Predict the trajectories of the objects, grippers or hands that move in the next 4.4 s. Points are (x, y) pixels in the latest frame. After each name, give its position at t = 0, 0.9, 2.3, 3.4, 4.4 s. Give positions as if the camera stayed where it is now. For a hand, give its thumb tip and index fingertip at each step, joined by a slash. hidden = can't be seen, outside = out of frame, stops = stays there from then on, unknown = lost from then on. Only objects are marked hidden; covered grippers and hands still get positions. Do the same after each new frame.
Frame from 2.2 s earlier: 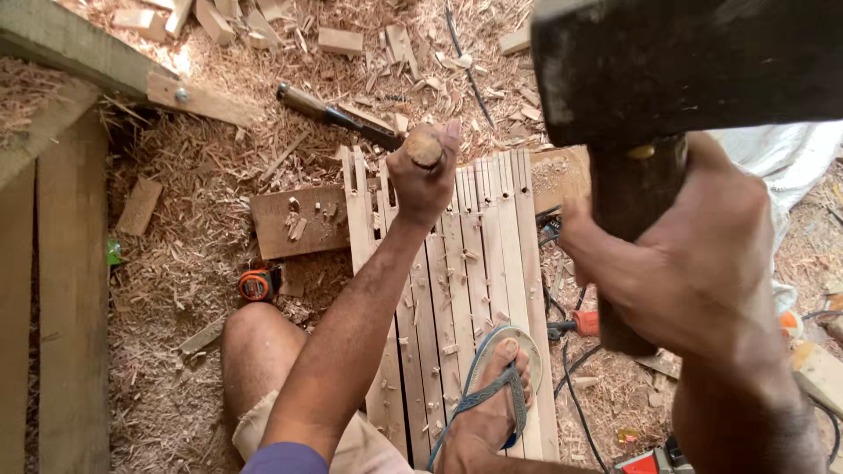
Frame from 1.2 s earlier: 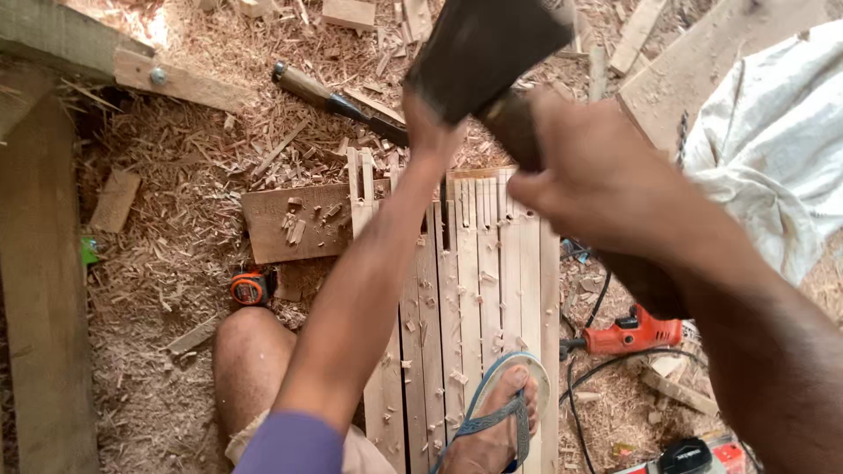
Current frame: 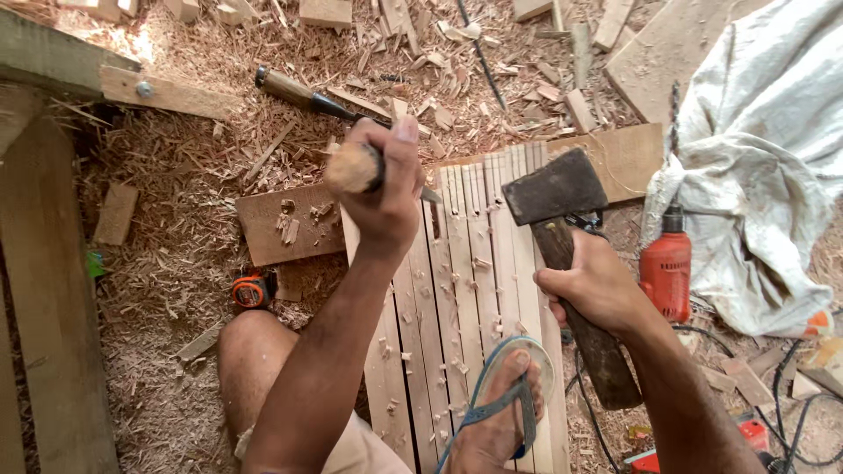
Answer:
black-headed hammer with wooden handle: (558, 250) (533, 240) (543, 89) (497, 58) (503, 81)
narrow chisel with wooden handle: (382, 178) (431, 198) (430, 121) (428, 131) (434, 129)
left hand: (405, 133)/(409, 158) (473, 170)/(466, 180) (440, 71)/(452, 88) (453, 80)/(453, 101) (452, 105)/(455, 124)
right hand: (543, 279)/(546, 273) (508, 259)/(529, 251) (509, 140)/(523, 96) (461, 71)/(478, 65) (460, 105)/(468, 107)

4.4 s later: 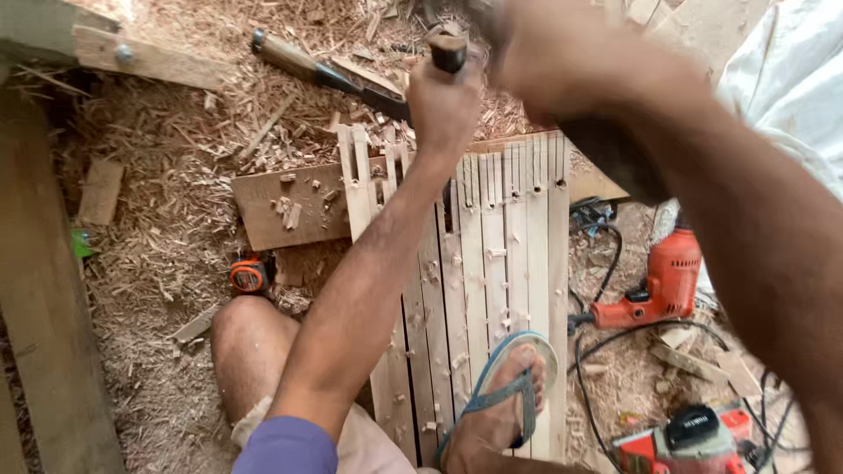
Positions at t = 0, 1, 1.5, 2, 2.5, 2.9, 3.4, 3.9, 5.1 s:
black-headed hammer with wooden handle: (540, 66) (599, 197) (541, 312) (539, 303) (611, 292) (513, 220) (511, 208) (512, 146) outside
narrow chisel with wooden handle: (449, 105) (435, 118) (339, 182) (408, 169) (446, 166) (446, 192) (448, 183) (449, 149) (446, 88)
left hand: (470, 80)/(472, 101) (452, 69)/(455, 69) (338, 105)/(344, 150) (444, 131)/(443, 152) (488, 127)/(478, 160) (497, 158)/(495, 156) (488, 155)/(483, 152) (489, 106)/(479, 96) (478, 21)/(476, 45)
right hand: (491, 90)/(497, 92) (580, 228)/(585, 229) (524, 332)/(532, 328) (520, 324)/(528, 327) (575, 305)/(591, 294) (525, 248)/(548, 212) (521, 245)/(542, 210) (536, 192)/(546, 161) (521, 25)/outside

